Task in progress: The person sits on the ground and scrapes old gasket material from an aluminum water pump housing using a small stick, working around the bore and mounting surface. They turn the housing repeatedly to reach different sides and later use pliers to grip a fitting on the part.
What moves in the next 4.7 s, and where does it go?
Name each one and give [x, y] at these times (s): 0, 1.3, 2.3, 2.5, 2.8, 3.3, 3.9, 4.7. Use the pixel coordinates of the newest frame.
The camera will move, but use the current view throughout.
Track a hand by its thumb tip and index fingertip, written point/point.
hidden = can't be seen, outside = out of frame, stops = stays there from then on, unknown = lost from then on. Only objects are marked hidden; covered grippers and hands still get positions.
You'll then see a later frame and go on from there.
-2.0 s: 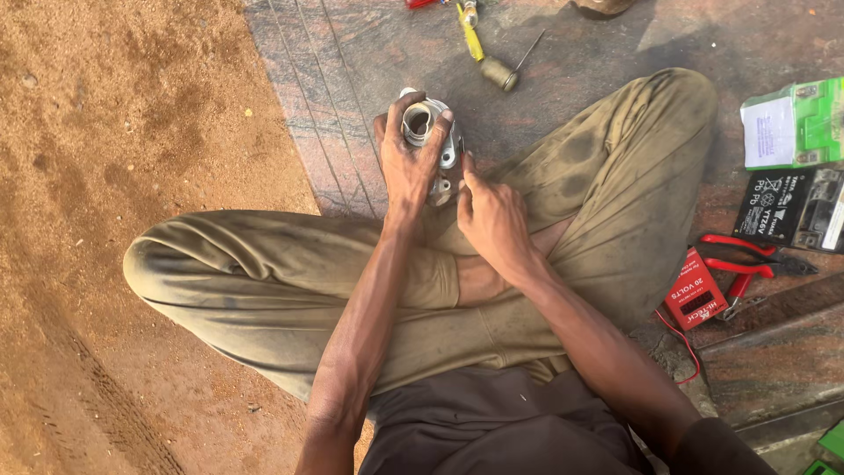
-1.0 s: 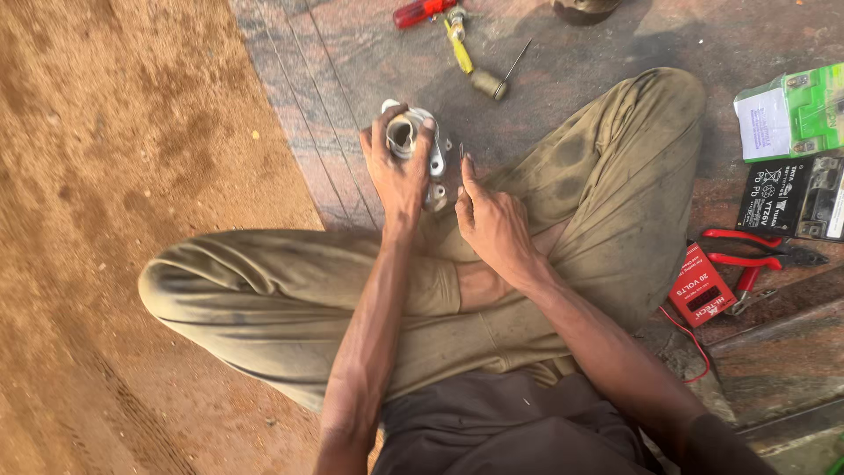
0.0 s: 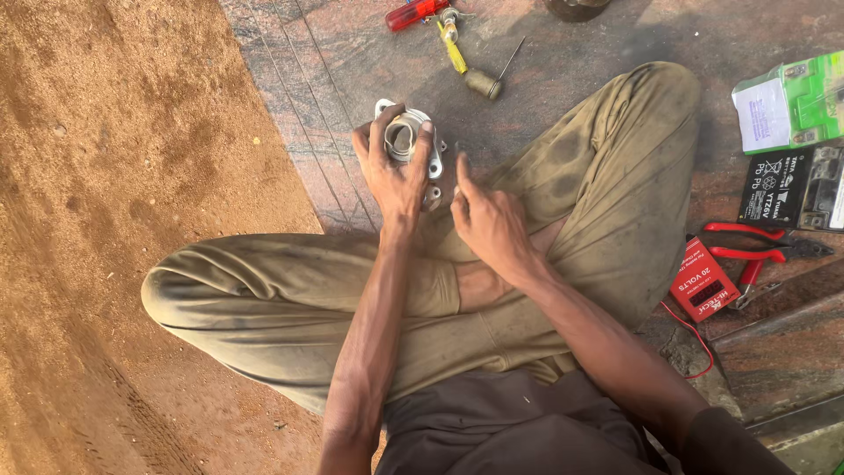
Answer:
aluminum pump housing: [411, 145] [412, 154] [443, 148] [431, 147] [367, 137] [390, 147] [377, 163] [383, 160]
thin red scraper blade: [459, 149] [448, 152] [462, 148] [447, 147] [420, 153] [420, 156] [399, 169] [392, 188]
left hand: [426, 129]/[399, 109] [431, 137]/[404, 116] [435, 115]/[441, 106] [418, 113]/[427, 102] [380, 118]/[359, 102] [373, 128]/[349, 105] [362, 144]/[352, 140] [363, 136]/[350, 131]
right hand: [454, 199]/[463, 153] [446, 199]/[453, 150] [481, 182]/[464, 148] [464, 184]/[451, 152] [426, 180]/[425, 150] [426, 176]/[421, 148] [412, 188]/[403, 163] [406, 203]/[392, 178]

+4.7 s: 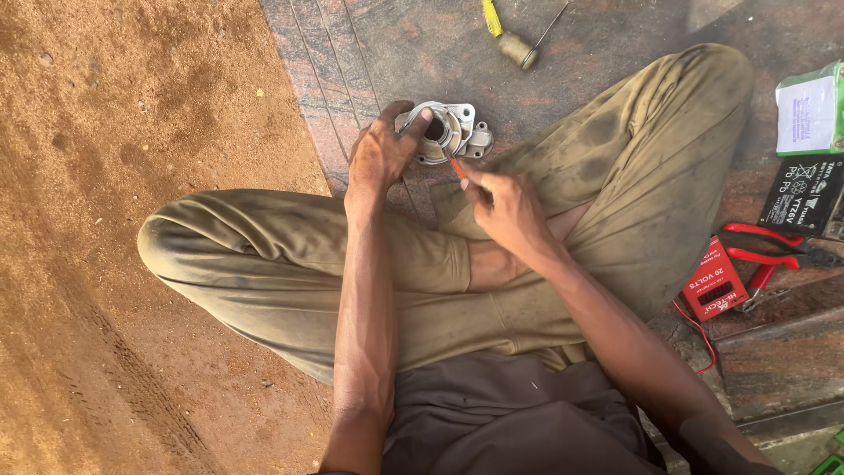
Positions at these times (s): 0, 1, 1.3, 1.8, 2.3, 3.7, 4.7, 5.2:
aluminum pump housing: [444, 133] [450, 132] [464, 135] [448, 136] [449, 130] [416, 156] [436, 151] [441, 165]
thin red scraper blade: [456, 165] [476, 139] [480, 144] [463, 149] [462, 133] [436, 155] [461, 142] [479, 163]
left hand: [431, 106]/[411, 98] [437, 146]/[392, 104] [473, 184]/[463, 89] [456, 186]/[446, 92] [463, 182]/[439, 83] [446, 195]/[392, 109] [474, 187]/[414, 102] [454, 205]/[391, 120]
right hand: [469, 182]/[457, 155] [492, 170]/[492, 162] [497, 176]/[494, 160] [480, 180]/[476, 166] [482, 164]/[474, 139] [452, 180]/[457, 180] [484, 168]/[470, 144] [496, 185]/[488, 161]

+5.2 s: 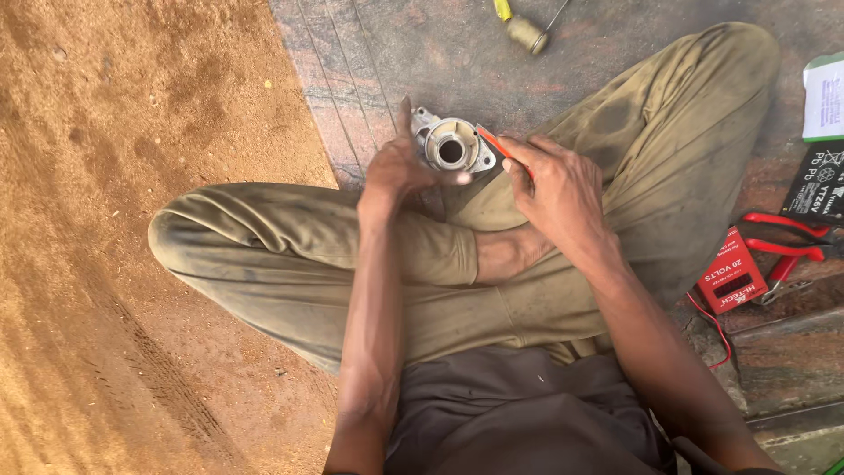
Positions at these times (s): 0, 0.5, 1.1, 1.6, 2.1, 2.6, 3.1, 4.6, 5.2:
aluminum pump housing: [451, 145] [478, 126] [502, 96] [516, 106] [517, 100] [504, 106] [503, 93] [486, 98] [491, 104]
thin red scraper blade: [492, 140] [526, 125] [532, 91] [552, 84] [541, 71] [542, 85] [530, 83] [515, 90] [513, 82]
left hand: [465, 187]/[398, 99] [485, 166]/[466, 93] [514, 142]/[475, 68] [527, 146]/[486, 81] [539, 163]/[488, 47] [524, 164]/[474, 66] [540, 145]/[461, 43] [517, 130]/[466, 70] [517, 141]/[471, 60]
right hand: [511, 163]/[502, 137] [536, 146]/[534, 122] [547, 114]/[536, 86] [562, 108]/[553, 81] [552, 100]/[548, 72] [545, 118]/[535, 103] [536, 100]/[533, 78] [525, 115]/[514, 89] [533, 113]/[515, 82]

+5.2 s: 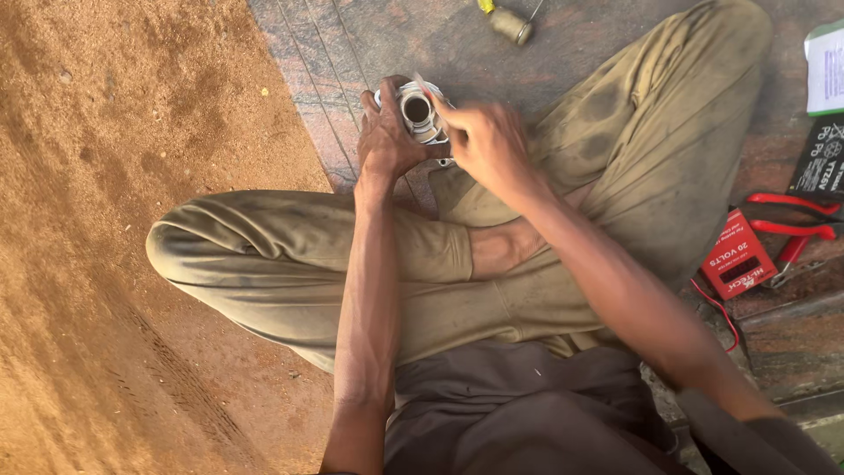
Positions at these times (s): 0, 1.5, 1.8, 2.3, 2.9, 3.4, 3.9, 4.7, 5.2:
aluminum pump housing: [421, 115] [429, 116] [428, 117] [430, 122] [432, 123] [431, 102] [427, 85] [424, 78] [427, 94]
thin red scraper blade: [427, 95] [437, 110] [436, 118] [456, 112] [449, 119] [445, 94] [439, 76] stops
left hand: [453, 150]/[394, 74] [444, 152]/[416, 72] [440, 150]/[411, 77] [444, 163]/[422, 81] [441, 167]/[420, 82] [455, 145]/[412, 57] [439, 127]/[414, 42] [381, 31]/[382, 30] [410, 47]/[402, 60]
right hand: [453, 124]/[428, 96] [445, 141]/[433, 112] [443, 147]/[429, 116] [471, 130]/[467, 109] [466, 137]/[454, 110] [472, 124]/[449, 87] [465, 104]/[441, 67] [472, 97]/[452, 67] [466, 90]/[448, 64]

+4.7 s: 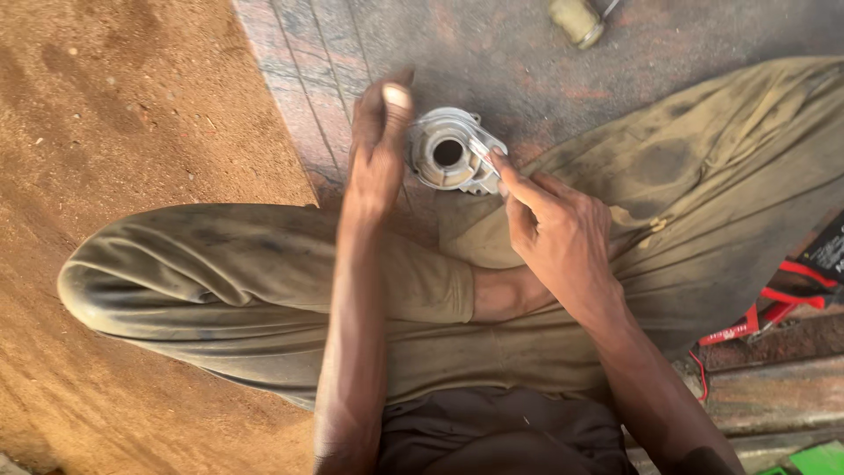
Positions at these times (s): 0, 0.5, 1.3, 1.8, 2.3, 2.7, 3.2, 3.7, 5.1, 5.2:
thin red scraper blade: [484, 154] [482, 159] [486, 139] [505, 168] [484, 155] [474, 159] [491, 178] [487, 152] [495, 172] [490, 164]
left hand: [402, 87]/[400, 61] [437, 94]/[421, 99] [438, 79]/[456, 62] [469, 83]/[482, 66] [466, 88]/[474, 84] [459, 90]/[466, 88] [464, 89]/[467, 79] [463, 89]/[469, 80] [459, 92]/[457, 83] [464, 91]/[465, 82]
right hand: [511, 194]/[494, 156] [505, 184]/[488, 151] [512, 182]/[494, 142] [526, 193]/[511, 161] [505, 184]/[487, 154] [490, 190]/[478, 163] [497, 196]/[494, 167] [505, 188]/[491, 153] [515, 197]/[501, 169] [512, 196]/[499, 165]

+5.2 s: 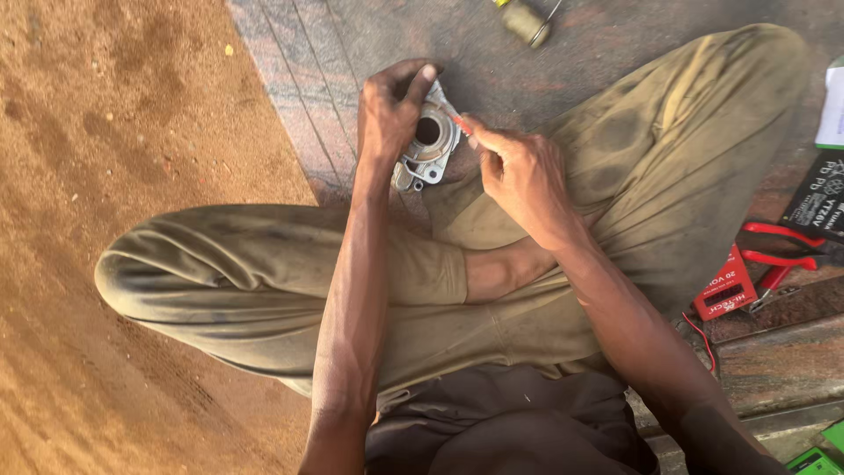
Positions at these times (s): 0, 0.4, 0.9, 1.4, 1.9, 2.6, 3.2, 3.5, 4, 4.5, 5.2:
aluminum pump housing: [426, 139] [427, 137] [426, 139] [426, 137] [426, 137] [417, 124] [413, 117] [412, 115] [428, 112] [430, 112] [433, 116]
thin red scraper blade: [460, 123] [461, 127] [458, 127] [452, 117] [456, 124] [445, 143] [448, 155] [438, 134] [459, 106] [442, 101] [445, 113]
left hand: [432, 67]/[435, 64] [431, 71]/[430, 66] [430, 70]/[432, 65] [430, 66]/[432, 63] [429, 71]/[427, 66] [392, 59]/[395, 51] [364, 63]/[371, 50] [358, 72]/[369, 53] [406, 137]/[411, 61] [429, 153]/[425, 71] [441, 161]/[432, 76]
right hand: [485, 151]/[469, 122] [478, 154]/[462, 113] [481, 154]/[461, 114] [469, 144]/[457, 122] [472, 142]/[458, 119] [464, 168]/[455, 144] [456, 169]/[452, 144] [460, 164]/[438, 127] [480, 135]/[466, 108] [475, 131]/[449, 107] [477, 149]/[451, 124]

